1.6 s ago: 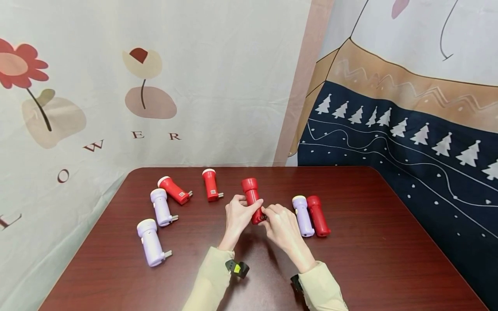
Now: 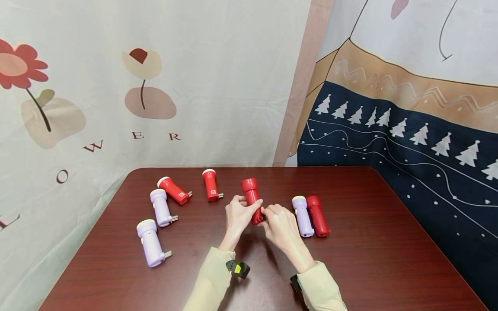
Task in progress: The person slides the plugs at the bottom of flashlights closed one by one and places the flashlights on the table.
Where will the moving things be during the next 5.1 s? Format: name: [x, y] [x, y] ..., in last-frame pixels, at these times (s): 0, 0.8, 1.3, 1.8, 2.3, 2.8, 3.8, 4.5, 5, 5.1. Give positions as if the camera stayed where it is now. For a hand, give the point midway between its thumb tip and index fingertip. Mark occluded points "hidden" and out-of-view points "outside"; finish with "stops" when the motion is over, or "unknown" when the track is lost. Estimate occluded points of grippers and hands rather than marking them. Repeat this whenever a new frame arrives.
dark red flashlight: [253, 200] [253, 201] [253, 202] [254, 202] [254, 202] [258, 202] [281, 216] [289, 216] stops
left hand: [247, 200] [247, 201] [248, 202] [248, 201] [249, 202] [253, 201] [274, 216] [282, 215] stops
right hand: [255, 217] [256, 217] [257, 217] [257, 217] [258, 218] [259, 219] [296, 221] stops

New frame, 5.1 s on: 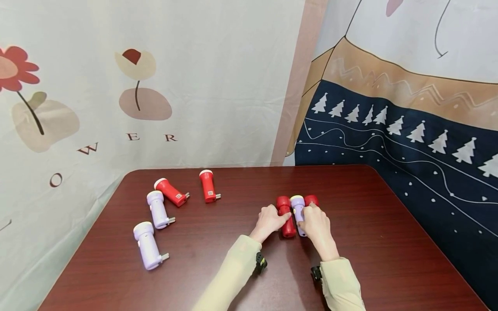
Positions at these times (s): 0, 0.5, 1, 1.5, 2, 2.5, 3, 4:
red flashlight with white rim: [208, 186] [208, 186] [208, 186] [208, 185] [207, 187] [210, 185] [216, 180] [228, 185]
left hand: [278, 217] [248, 198] [204, 179] [200, 184] [200, 186] [203, 184] [209, 179] [220, 183]

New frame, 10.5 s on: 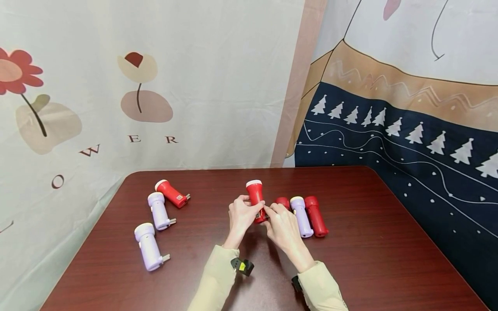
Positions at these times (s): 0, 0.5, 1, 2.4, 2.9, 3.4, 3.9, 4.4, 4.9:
red flashlight with white rim: [257, 201] [257, 201] [257, 202] [257, 203] [261, 213] [269, 219] stops
left hand: [250, 200] [250, 200] [251, 201] [250, 203] [256, 213] [263, 217] [265, 216] [255, 210] [190, 201]
right hand: [258, 214] [259, 214] [257, 215] [255, 218] [271, 222] [277, 223] [278, 221] stops

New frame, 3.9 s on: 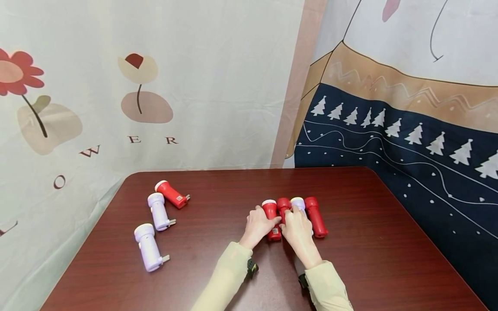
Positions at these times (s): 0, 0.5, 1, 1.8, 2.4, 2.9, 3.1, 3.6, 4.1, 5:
lavender flashlight: [149, 247] [149, 247] [149, 247] [151, 246] [149, 246] [148, 240] [152, 235] [179, 219] [206, 212] [236, 208]
left hand: [264, 217] [255, 211] [189, 202] [140, 240] [138, 240] [136, 233] [141, 228] [167, 214] [195, 204] [227, 198]
right hand: [278, 222] [277, 221] [280, 220] [279, 221] [279, 222] [280, 222] [280, 222] [278, 221] [275, 220] [253, 219]

